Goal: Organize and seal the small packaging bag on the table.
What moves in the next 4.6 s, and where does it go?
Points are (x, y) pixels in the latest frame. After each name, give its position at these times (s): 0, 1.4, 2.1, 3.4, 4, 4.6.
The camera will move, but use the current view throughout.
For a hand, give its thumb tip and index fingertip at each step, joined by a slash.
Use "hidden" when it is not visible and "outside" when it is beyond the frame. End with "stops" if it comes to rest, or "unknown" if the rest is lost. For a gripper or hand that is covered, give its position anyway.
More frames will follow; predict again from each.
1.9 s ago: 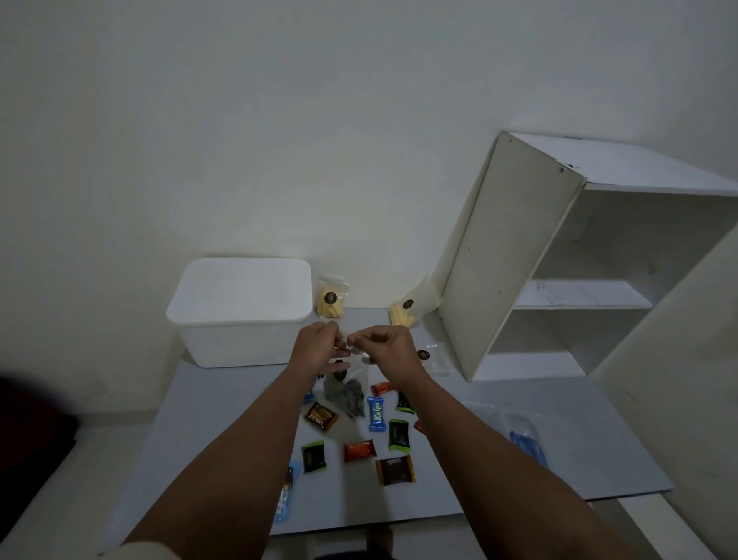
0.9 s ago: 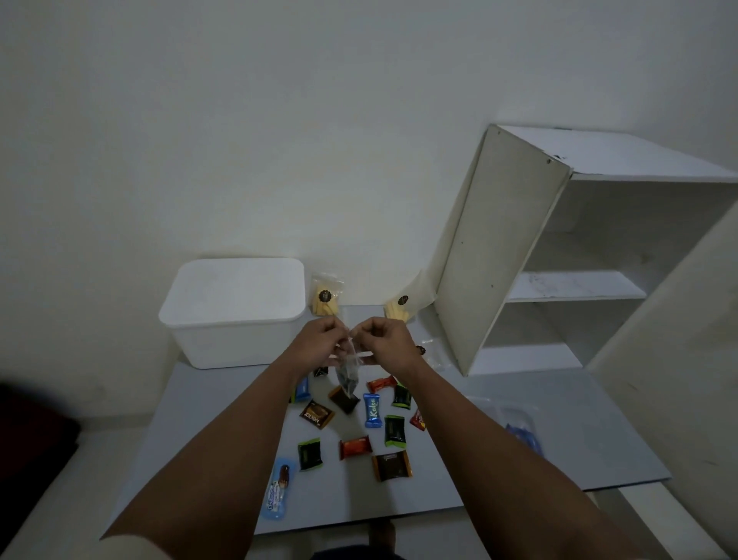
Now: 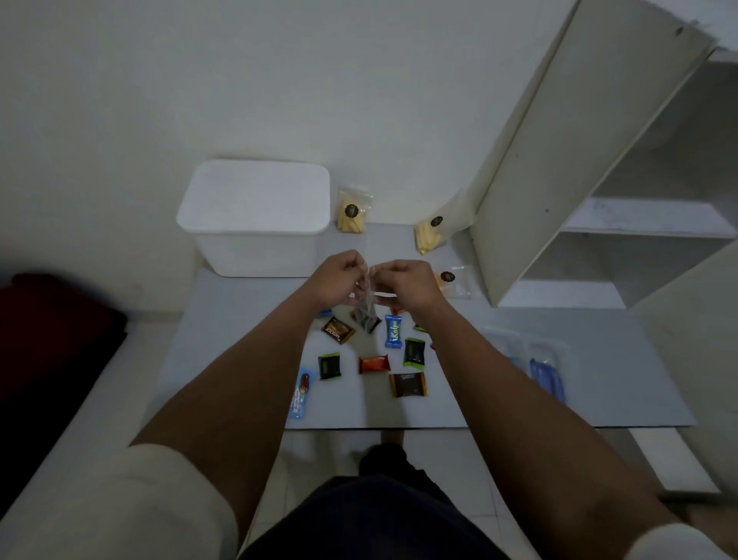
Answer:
clear zip bag of dark snacks: (366, 304) (401, 230) (378, 212) stops
clear zip bag of yellow wafer sticks: (441, 223) (441, 223) (441, 223) (432, 220) (385, 276) (377, 325)
left hand: (365, 267)/(367, 275) (388, 211)/(388, 216) (383, 225)/(367, 215) (435, 196)/(431, 214) (392, 231)/(390, 259) (388, 279)/(388, 290)
right hand: (375, 277)/(372, 278) (413, 233)/(410, 230) (391, 212)/(385, 209) (446, 206)/(448, 216) (403, 259)/(406, 270) (393, 291)/(395, 300)

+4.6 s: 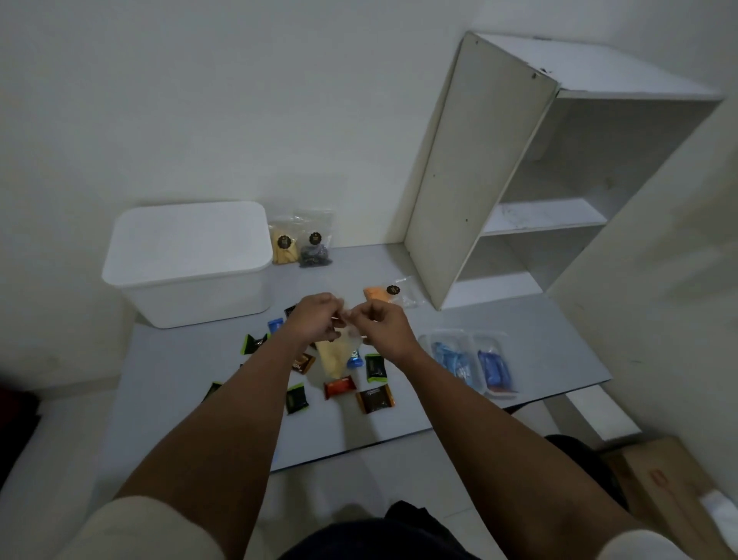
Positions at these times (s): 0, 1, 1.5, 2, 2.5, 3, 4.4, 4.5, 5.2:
clear zip bag of yellow wafer sticks: (338, 348) (380, 317) (396, 318) (411, 344) (413, 347) (397, 343) (307, 329) stops
left hand: (341, 302)/(343, 313) (375, 309)/(366, 324) (406, 317)/(396, 336) (409, 299)/(414, 314) (421, 296)/(421, 311) (407, 290)/(403, 309) (298, 283)/(299, 294) (293, 278)/(294, 288) (299, 270)/(301, 287)
right hand: (348, 313)/(351, 320) (405, 312)/(393, 296) (429, 314)/(415, 296) (436, 299)/(431, 298) (437, 303)/(437, 306) (420, 298)/(421, 303) (327, 284)/(331, 292) (326, 276)/(328, 284) (321, 283)/(326, 290)

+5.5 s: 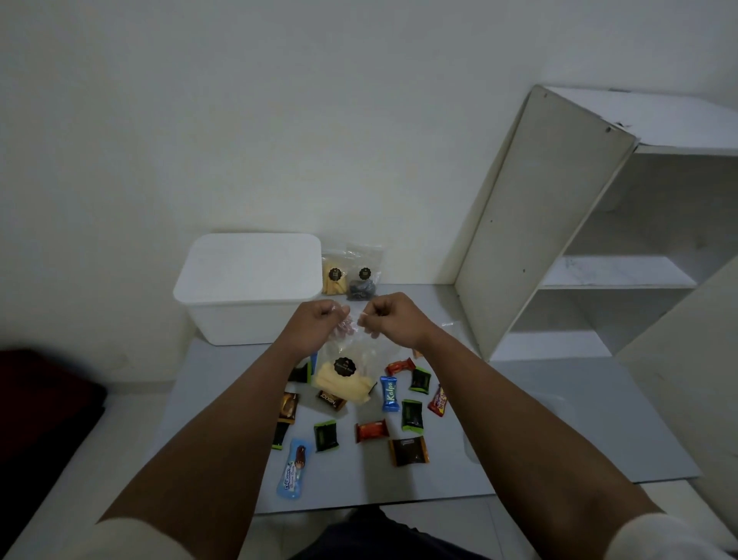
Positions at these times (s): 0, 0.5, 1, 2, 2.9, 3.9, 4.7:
clear zip bag of yellow wafer sticks: (347, 361) (343, 362) (340, 357) (340, 362) (344, 354) (358, 355) (415, 301)
left hand: (347, 307)/(345, 326) (349, 308)/(347, 327) (341, 304)/(339, 323) (346, 310)/(346, 328) (332, 300)/(338, 317) (328, 307)/(340, 320) (404, 303)/(396, 305)
right hand: (364, 320)/(367, 327) (359, 318)/(366, 325) (364, 317)/(371, 326) (359, 322)/(362, 328) (374, 317)/(377, 326) (392, 321)/(391, 327) (437, 292)/(434, 289)

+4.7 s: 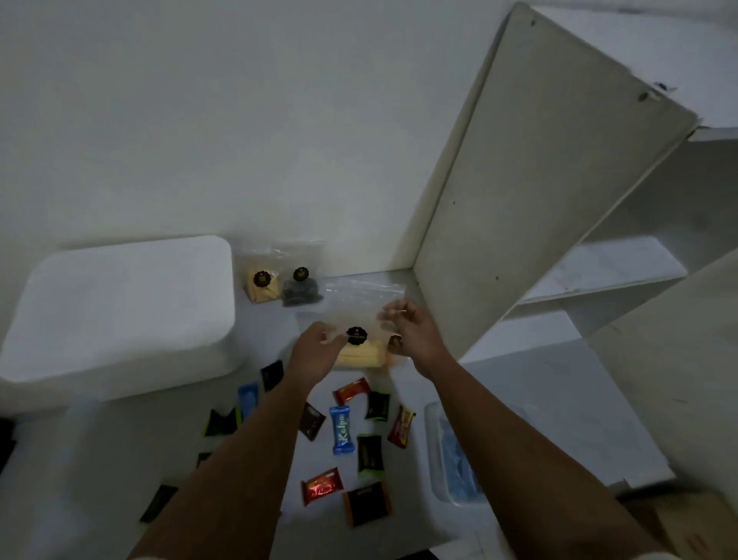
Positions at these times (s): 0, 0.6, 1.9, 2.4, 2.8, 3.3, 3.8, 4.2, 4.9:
clear zip bag of yellow wafer sticks: (361, 328) (337, 276) stops
clear zip bag of orange snacks: (394, 345) (394, 345) (384, 345) (348, 387) (300, 407) (285, 421) (282, 436) (296, 452) (309, 457)
left hand: (347, 332)/(339, 329) (325, 290)/(315, 286) (379, 356)/(369, 350) (343, 348)/(344, 370) (293, 405)/(299, 420) (269, 420)/(260, 450) (257, 414)/(261, 418) (269, 402)/(280, 424) (286, 410)/(299, 429)
right hand: (389, 314)/(385, 313) (361, 260)/(360, 265) (411, 348)/(411, 347) (353, 363)/(340, 370) (316, 403)/(313, 389) (292, 424)/(291, 394) (315, 411)/(292, 410) (311, 397)/(314, 385) (306, 416)/(310, 424)

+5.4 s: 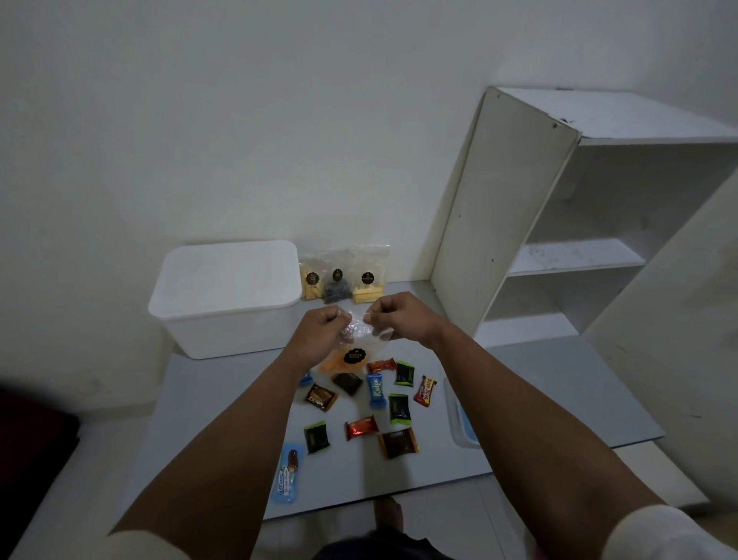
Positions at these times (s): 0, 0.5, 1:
clear zip bag of orange snacks: (354, 350) (361, 353) (400, 352)
left hand: (347, 315)/(348, 333) (360, 319)/(362, 333) (393, 320)/(396, 333)
right hand: (366, 318)/(370, 323) (379, 323)/(381, 329) (421, 324)/(422, 328)

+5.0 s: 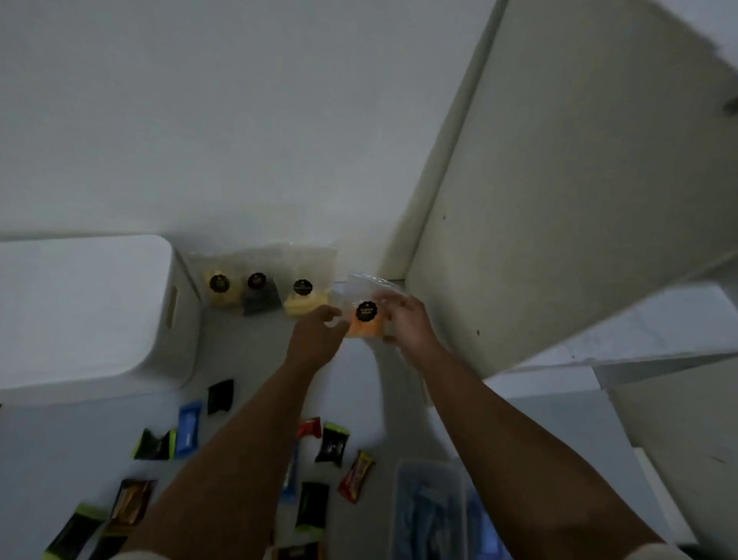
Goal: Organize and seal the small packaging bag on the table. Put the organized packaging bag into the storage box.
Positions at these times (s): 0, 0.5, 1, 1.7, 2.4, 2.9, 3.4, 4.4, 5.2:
clear zip bag of orange snacks: (368, 309) (353, 286) stops
white storage box lid: (69, 309) (69, 309) (69, 309) (69, 309) (69, 309) (40, 304) (76, 303) (302, 366) (304, 352)
left hand: (348, 320)/(341, 314) (343, 299)/(342, 306) (351, 338)/(344, 340) (260, 493)/(262, 491) outside outside outside (229, 390)/(217, 375) (215, 418)/(211, 386)
right hand: (379, 305)/(371, 299) (367, 291)/(369, 279) (375, 348)/(389, 330) (337, 456)/(346, 422) (147, 320)/(172, 316) (127, 328)/(135, 309) (192, 336)/(191, 310) (376, 387)/(376, 367) (376, 386)/(382, 374)

